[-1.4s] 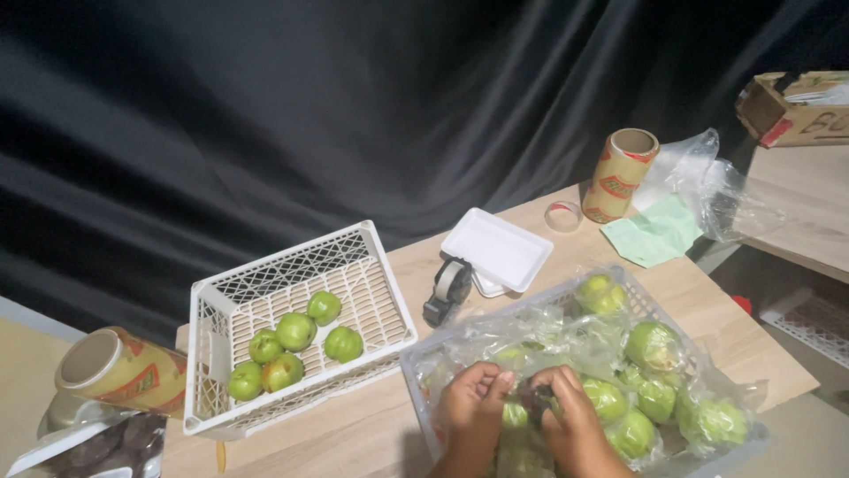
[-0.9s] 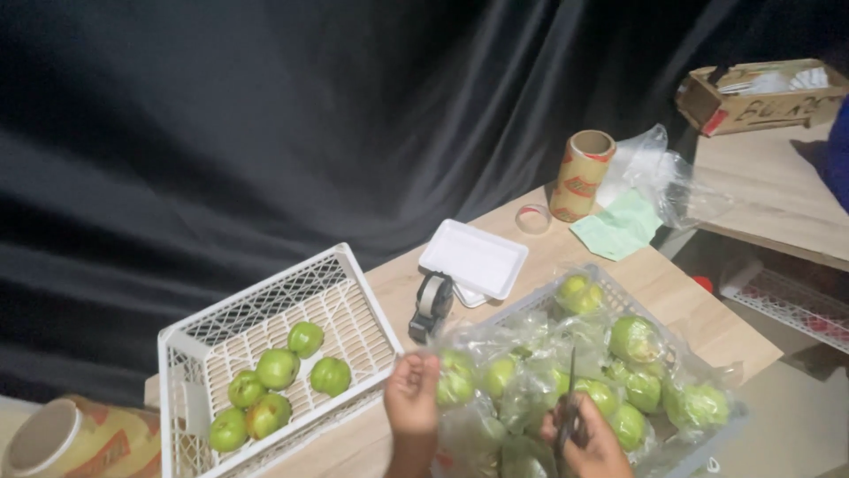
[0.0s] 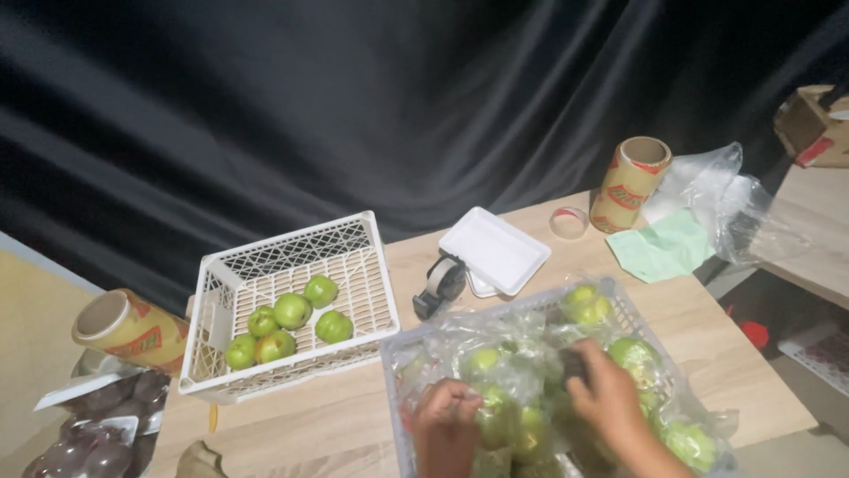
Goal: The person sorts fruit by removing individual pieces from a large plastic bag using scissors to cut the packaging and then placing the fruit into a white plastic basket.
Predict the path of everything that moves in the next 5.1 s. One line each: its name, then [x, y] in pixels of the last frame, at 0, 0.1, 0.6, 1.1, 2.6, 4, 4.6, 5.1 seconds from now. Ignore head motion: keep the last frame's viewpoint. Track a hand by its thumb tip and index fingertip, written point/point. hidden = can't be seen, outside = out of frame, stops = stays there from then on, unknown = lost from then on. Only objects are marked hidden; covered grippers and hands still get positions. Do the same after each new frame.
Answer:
black-handled scissors: [572, 364] [595, 350] [527, 400] [543, 393] [545, 400] [559, 385] [674, 393] [709, 447]
green guava: [494, 416] [493, 411] [526, 444] [483, 404] [494, 420] [465, 413] [420, 403] [360, 296]
clear plastic fruit bag: [491, 402] [492, 401] [512, 418] [488, 411] [508, 398] [521, 404] [577, 373] hidden
left hand: [478, 401]/[475, 401] [480, 398]/[476, 397] [514, 410]/[519, 419] [462, 403]/[463, 413] [487, 412]/[482, 392] [435, 393]/[485, 391] [402, 386]/[433, 373] [379, 305]/[361, 279]
right hand: [573, 387]/[566, 361] [568, 379]/[576, 362] [535, 415]/[536, 409] [544, 420]/[541, 400] [519, 398]/[529, 408] [526, 396]/[545, 391] [668, 371]/[665, 375] unknown

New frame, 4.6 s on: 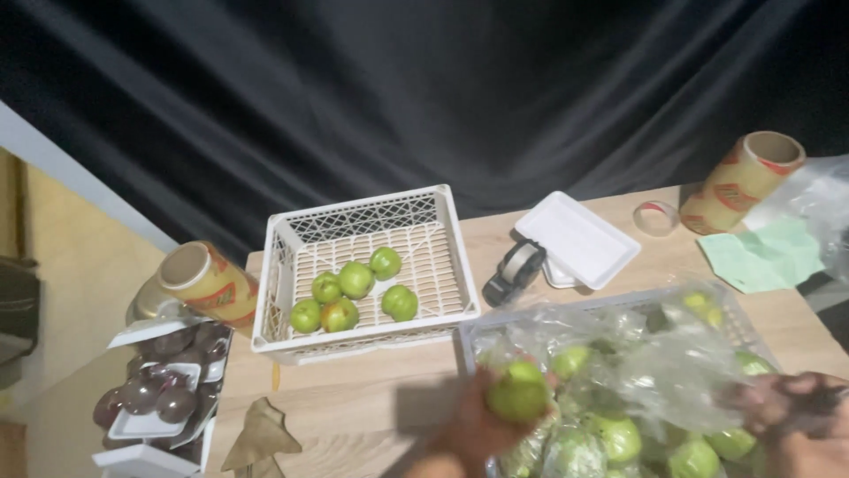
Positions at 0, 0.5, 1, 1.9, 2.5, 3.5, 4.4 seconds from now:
black-handled scissors: [803, 414] [825, 473] outside outside [791, 465] [702, 466] [644, 433]
green guava: [519, 393] [430, 271] [432, 273] [437, 288] stops
plastic-wrapped green guava: hidden hidden hidden hidden hidden outside [564, 444]
left hand: [498, 374]/[527, 363] [448, 283]/[430, 254] [438, 291]/[436, 265] [627, 463]/[593, 423] outside/[588, 427] [515, 445]/[542, 435] [583, 398]/[589, 397]

